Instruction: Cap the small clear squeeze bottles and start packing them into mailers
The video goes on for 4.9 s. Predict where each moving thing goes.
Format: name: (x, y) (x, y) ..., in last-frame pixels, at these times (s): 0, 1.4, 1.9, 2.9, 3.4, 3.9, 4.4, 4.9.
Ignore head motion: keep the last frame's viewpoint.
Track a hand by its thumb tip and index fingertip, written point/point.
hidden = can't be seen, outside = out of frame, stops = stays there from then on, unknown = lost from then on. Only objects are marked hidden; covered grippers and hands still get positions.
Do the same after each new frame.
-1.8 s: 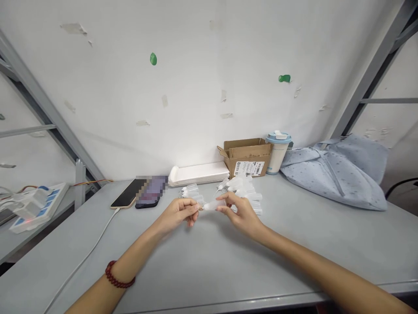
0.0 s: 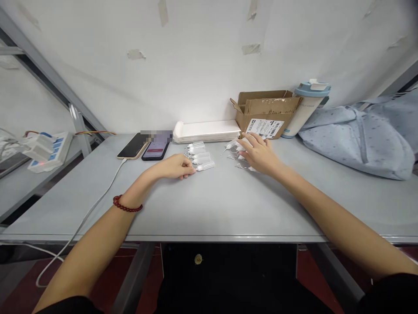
small clear squeeze bottle: hidden (225, 152) (226, 152) (226, 153) (225, 158) (224, 160) stops
left hand: (196, 172)/(187, 177) (208, 165)/(210, 167) (210, 161)/(211, 166) (211, 162)/(210, 170) (213, 167)/(212, 172) (213, 168)/(211, 173) (214, 169)/(212, 174) (214, 171)/(213, 176)
right hand: (242, 151)/(238, 141) (242, 153)/(230, 146) (244, 151)/(232, 145) (244, 152)/(233, 146) (240, 156)/(229, 152) (238, 159)/(227, 155) (238, 159)/(227, 157) (239, 159)/(227, 161)

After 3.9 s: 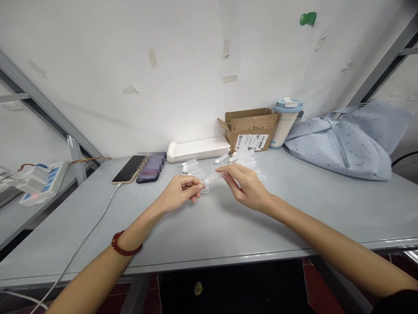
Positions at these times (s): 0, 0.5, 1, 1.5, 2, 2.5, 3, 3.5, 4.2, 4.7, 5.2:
small clear squeeze bottle: (204, 191) (204, 191) (204, 191) (204, 191) (204, 191) (204, 191) (204, 191) (197, 182) stops
small clear squeeze bottle: (214, 178) (214, 178) (214, 180) (215, 178) (216, 178) (211, 186) (206, 199) (200, 187) (200, 188) (198, 186) (194, 192)
left hand: (204, 187)/(204, 192) (205, 188)/(205, 193) (205, 189)/(205, 195) (206, 188)/(207, 194) (203, 179)/(205, 189) (204, 188)/(200, 196) (195, 199)/(190, 205) (191, 189)/(183, 195) (194, 187)/(186, 191) (193, 185)/(185, 190) (226, 209)/(232, 196)
right hand: (226, 176)/(216, 174) (226, 177)/(216, 176) (227, 176)/(216, 180) (224, 175)/(216, 173) (222, 172)/(220, 179) (216, 183)/(214, 183) (222, 179)/(219, 178) (236, 168)/(235, 170) (241, 176)/(238, 173) (236, 173)/(234, 172) (219, 187)/(215, 175)

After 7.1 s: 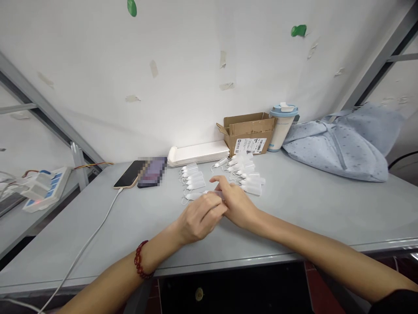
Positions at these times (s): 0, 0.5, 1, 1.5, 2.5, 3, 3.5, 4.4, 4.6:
small clear squeeze bottle: hidden hidden hidden hidden (213, 189) (217, 181) (224, 173) (218, 182) (218, 184)
left hand: (220, 211)/(227, 211) (220, 210)/(228, 218) (221, 208)/(226, 213) (221, 207)/(230, 205) (214, 196)/(213, 184) (205, 187)/(209, 182) (199, 181)/(200, 182) (201, 184)/(205, 183) (202, 184)/(206, 184)
right hand: (214, 197)/(210, 182) (219, 204)/(214, 174) (218, 206)/(213, 175) (218, 204)/(213, 177) (213, 188)/(215, 174) (219, 177)/(221, 170) (225, 169)/(226, 166) (220, 179)/(220, 175) (219, 180)/(219, 183)

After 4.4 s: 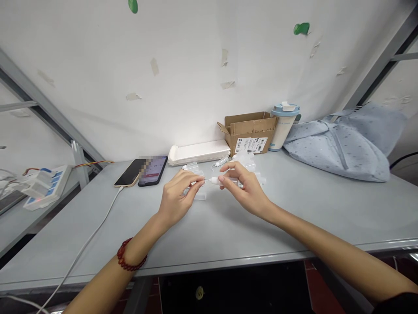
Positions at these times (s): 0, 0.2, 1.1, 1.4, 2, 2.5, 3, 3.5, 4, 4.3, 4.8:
small clear squeeze bottle: (219, 181) (219, 183) (211, 194) (211, 192) (211, 193) (213, 187) (213, 186) (213, 184) stops
left hand: (202, 183)/(206, 182) (202, 183)/(207, 183) (206, 193)/(211, 197) (207, 192)/(211, 192) (206, 192)/(209, 195) (214, 197)/(218, 183) (236, 223)/(249, 208) (223, 205)/(231, 191) (204, 180)/(207, 185) (204, 182)/(206, 188) (202, 181)/(203, 188)
right hand: (221, 178)/(221, 174) (220, 179)/(220, 182) (216, 189)/(217, 192) (217, 186)/(216, 189) (217, 186)/(217, 190) (216, 183)/(217, 188) (215, 185)/(216, 186) (215, 185)/(215, 185) (218, 180)/(217, 183) stops

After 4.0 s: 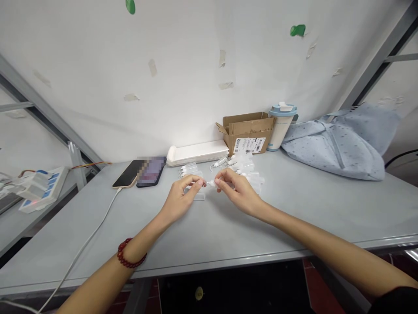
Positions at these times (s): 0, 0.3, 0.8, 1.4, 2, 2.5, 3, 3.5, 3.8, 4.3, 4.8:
small clear squeeze bottle: (212, 183) (212, 184) (212, 183) (213, 182) (203, 183) (197, 190) (201, 188) (201, 189) hidden hidden hidden
small clear squeeze bottle: hidden hidden hidden hidden hidden (250, 188) (248, 187) (240, 188) (232, 187) (224, 204) (220, 205)
left hand: (203, 180)/(206, 186) (203, 182)/(205, 188) (201, 181)/(202, 189) (200, 180)/(201, 188) (193, 185)/(193, 193) (190, 193)/(186, 191) (201, 196)/(194, 195) (196, 183)/(195, 189) (201, 185)/(203, 184) (207, 188)/(209, 193) (207, 188)/(209, 193)
right hand: (217, 181)/(216, 183) (216, 181)/(216, 184) (216, 179)/(215, 183) (217, 179)/(217, 183) (221, 176)/(223, 179) (242, 177)/(242, 176) (249, 189)/(250, 188) (241, 190)/(242, 191) (230, 188)/(229, 189) (222, 202)/(218, 205) (219, 202)/(216, 204)

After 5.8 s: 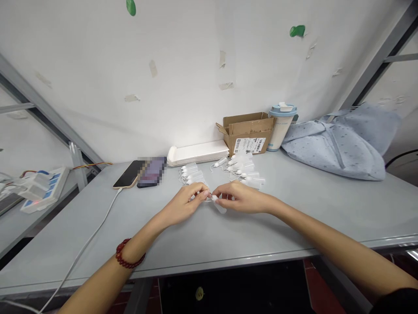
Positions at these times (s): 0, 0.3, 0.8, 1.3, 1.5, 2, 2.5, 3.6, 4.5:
small clear squeeze bottle: (219, 204) (219, 204) (216, 204) (214, 202) (214, 202) (213, 202) (213, 202) (208, 185) (199, 190)
left hand: (209, 191)/(210, 200) (209, 192)/(209, 201) (209, 195)/(210, 202) (209, 195)/(209, 203) (209, 196)/(210, 204) (211, 197)/(209, 204) (211, 196)/(208, 206) (197, 182)/(196, 187) (185, 172)/(185, 171)
right hand: (218, 201)/(214, 204) (218, 200)/(213, 204) (216, 201)/(212, 202) (215, 200)/(210, 201) (215, 200)/(210, 201) (215, 201)/(208, 200) (215, 200)/(207, 200) (219, 190)/(216, 185) (244, 181)/(243, 181)

